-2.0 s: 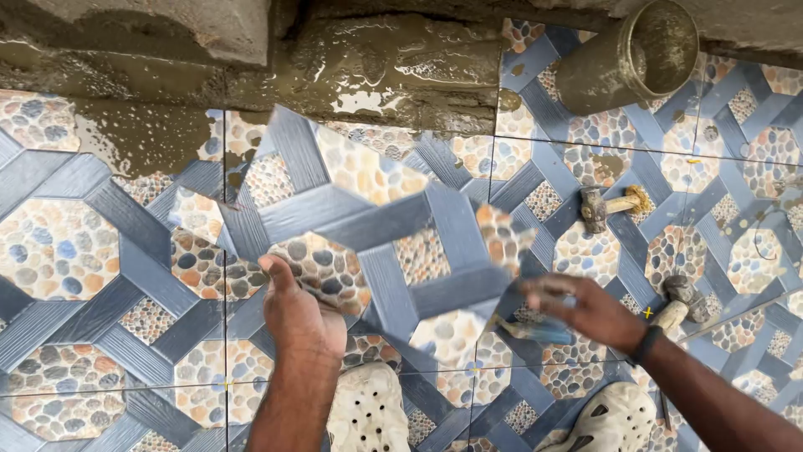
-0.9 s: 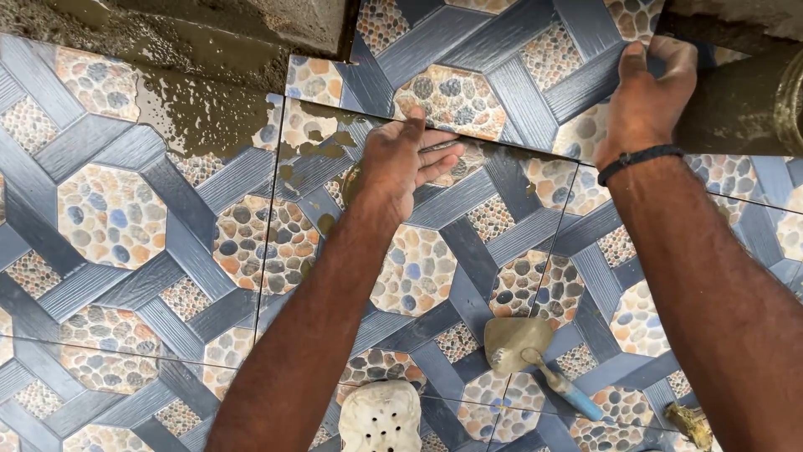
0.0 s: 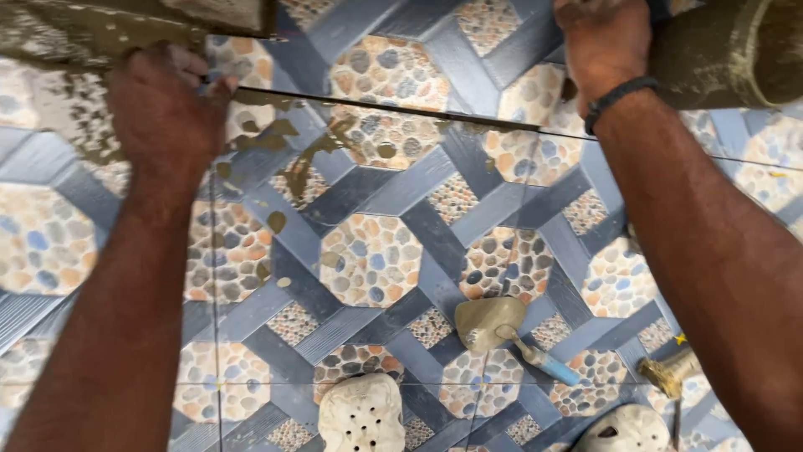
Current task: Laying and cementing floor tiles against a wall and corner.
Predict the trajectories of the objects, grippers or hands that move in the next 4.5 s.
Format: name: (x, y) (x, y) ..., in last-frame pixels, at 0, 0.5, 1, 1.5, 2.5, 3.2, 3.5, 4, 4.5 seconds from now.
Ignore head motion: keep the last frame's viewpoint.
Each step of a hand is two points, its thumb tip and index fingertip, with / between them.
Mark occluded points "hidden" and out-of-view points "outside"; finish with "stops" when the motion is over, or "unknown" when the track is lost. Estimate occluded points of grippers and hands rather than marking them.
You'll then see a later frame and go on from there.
notched blue pebble-pattern tile: (414, 53) (413, 41) (399, 42) (398, 29) stops
small wooden-handled hammer: (667, 232) (667, 232) (667, 232) (667, 232) (628, 223) (523, 63) (407, 35) outside (491, 24)
left hand: (235, 85)/(203, 79) (233, 79)/(208, 79) (222, 87)/(190, 79) (307, 141)/(283, 131) (370, 154)/(305, 103) (378, 150)/(320, 99) stops
right hand: (560, 4)/outside (549, 9)/(557, 15) (545, 16)/(548, 23) (695, 172)/(737, 191) (605, 247)/(621, 201) (501, 44)/(522, 2) (398, 37)/(380, 2) outside outside

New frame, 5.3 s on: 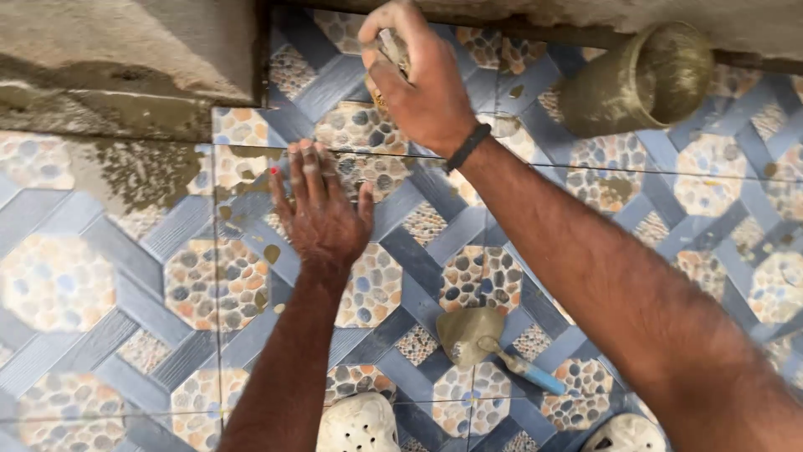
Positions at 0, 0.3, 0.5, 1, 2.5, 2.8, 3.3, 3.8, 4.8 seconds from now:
small wooden-handled hammer: (390, 63) (339, 93) (331, 124) (319, 91) (395, 74) (404, 80) (427, 21) outside (335, 80)
right hand: (364, 57)/(365, 43) (324, 95)/(323, 86) (324, 110)/(325, 105) (315, 91)/(310, 82) (382, 58)/(378, 58) (381, 81)/(396, 41) (415, 28)/outside (404, 2)/outside (321, 63)/(314, 37)

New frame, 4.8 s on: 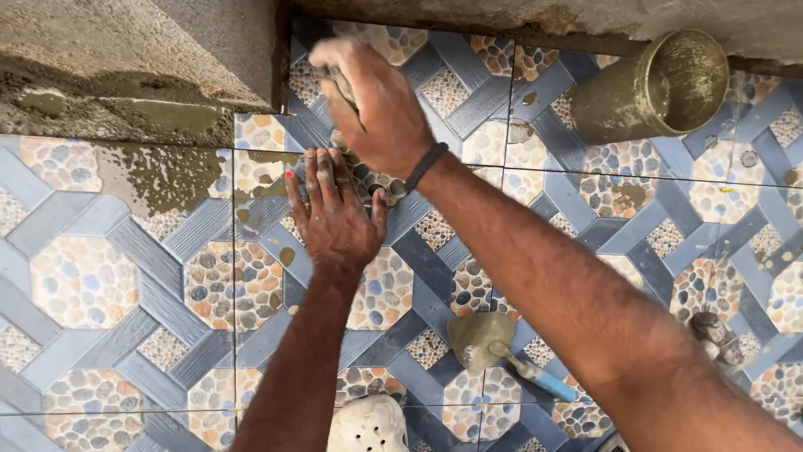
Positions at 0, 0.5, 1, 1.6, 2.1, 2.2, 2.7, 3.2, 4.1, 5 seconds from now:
small wooden-handled hammer: (341, 90) (345, 91) (406, 39) (454, 78) (419, 47) (427, 44) (430, 72) (438, 46) (404, 78) (318, 102)
left hand: (376, 192)/(326, 151) (373, 191)/(324, 150) (372, 190)/(325, 156) (375, 191)/(328, 157) (376, 187)/(331, 157) (376, 187)/(330, 158) (372, 189)/(328, 159) (374, 195)/(330, 162) (365, 194)/(323, 161) (354, 200)/(307, 165)
right hand: (329, 74)/(322, 50) (324, 90)/(321, 62) (403, 47)/(407, 27) (449, 57)/(449, 46) (415, 64)/(417, 49) (417, 50)/(424, 27) (425, 74)/(427, 60) (421, 60)/(420, 52) (402, 79)/(406, 67) (299, 101)/(305, 100)

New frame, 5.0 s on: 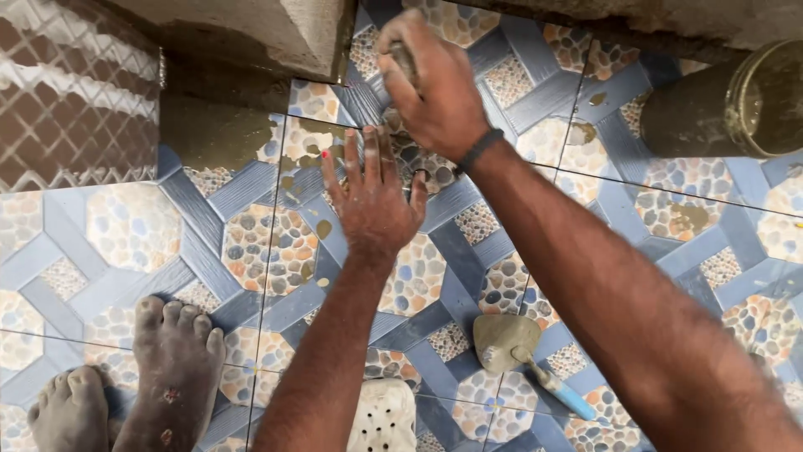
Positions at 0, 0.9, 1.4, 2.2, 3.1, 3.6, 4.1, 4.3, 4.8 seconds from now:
small wooden-handled hammer: (401, 65) (478, 76) (468, 81) (447, 87) (356, 210) (397, 199) (399, 210) (409, 211) (413, 213)
left hand: (417, 174)/(377, 131) (422, 173)/(383, 132) (425, 174)/(384, 129) (407, 191)/(368, 150) (333, 232)/(272, 206) (332, 233)/(273, 210) (381, 169)/(355, 136) (391, 166)/(360, 140) (393, 163)/(363, 133)
right hand: (383, 62)/(389, 61) (488, 40)/(487, 42) (472, 42)/(471, 44) (430, 73)/(434, 71) (350, 206)/(349, 197) (382, 199)/(383, 189) (385, 208)/(387, 196) (393, 212)/(395, 199) (397, 213)/(401, 198)

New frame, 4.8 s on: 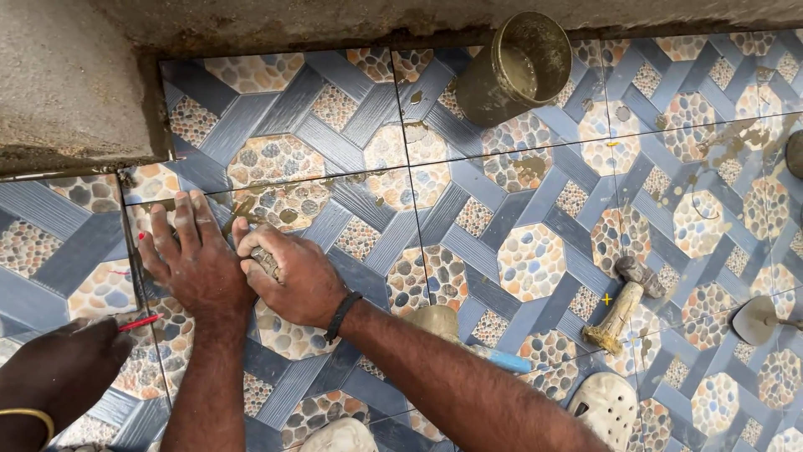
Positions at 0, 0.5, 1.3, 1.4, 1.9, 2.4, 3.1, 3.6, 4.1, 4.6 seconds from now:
small wooden-handled hammer: (263, 262) (168, 105) (233, 97) (231, 80) (324, 83) (317, 92) (368, 212) (491, 221) (463, 220) (314, 274)
left hand: (238, 222)/(194, 205) (240, 222)/(194, 207) (238, 214)/(198, 201) (241, 217)/(198, 201) (240, 215)/(199, 201) (244, 214)/(203, 201) (241, 216)/(199, 202) (298, 267)/(232, 240) (308, 281)/(251, 255) (284, 290)/(236, 265)
right hand: (246, 269)/(244, 253) (181, 116)/(165, 79) (231, 102)/(231, 86) (229, 80)/(231, 64) (282, 72)/(292, 52) (300, 86)/(320, 73) (354, 213)/(357, 204) (495, 205)/(502, 195) (455, 209)/(459, 201) (299, 276)/(301, 269)

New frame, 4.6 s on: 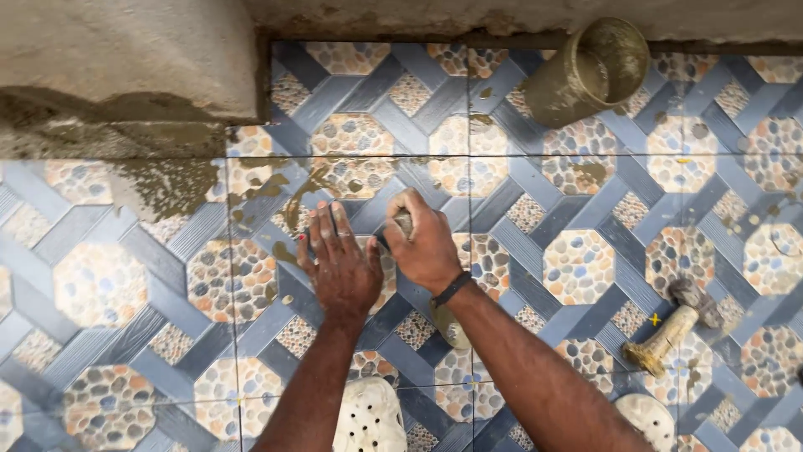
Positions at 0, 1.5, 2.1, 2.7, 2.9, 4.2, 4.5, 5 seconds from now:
small wooden-handled hammer: (399, 226) (383, 208) stops
blue-handled trowel: (452, 326) (452, 326) (473, 316) (180, 188) (174, 199) (201, 196) (170, 190) (17, 172)
left hand: (369, 238)/(334, 209) (208, 274)/(156, 277) (117, 328)/(72, 343) outside/(3, 447) outside (15, 385)/(19, 442) (15, 381)/(20, 439) (5, 389)/outside
right hand: (390, 220)/(394, 215) (424, 204)/(434, 196) (492, 344)/(498, 312) (179, 238)/(223, 214) (157, 226)/(201, 202) (183, 203)/(220, 184) (149, 203)/(193, 189) (16, 189)/(45, 163)

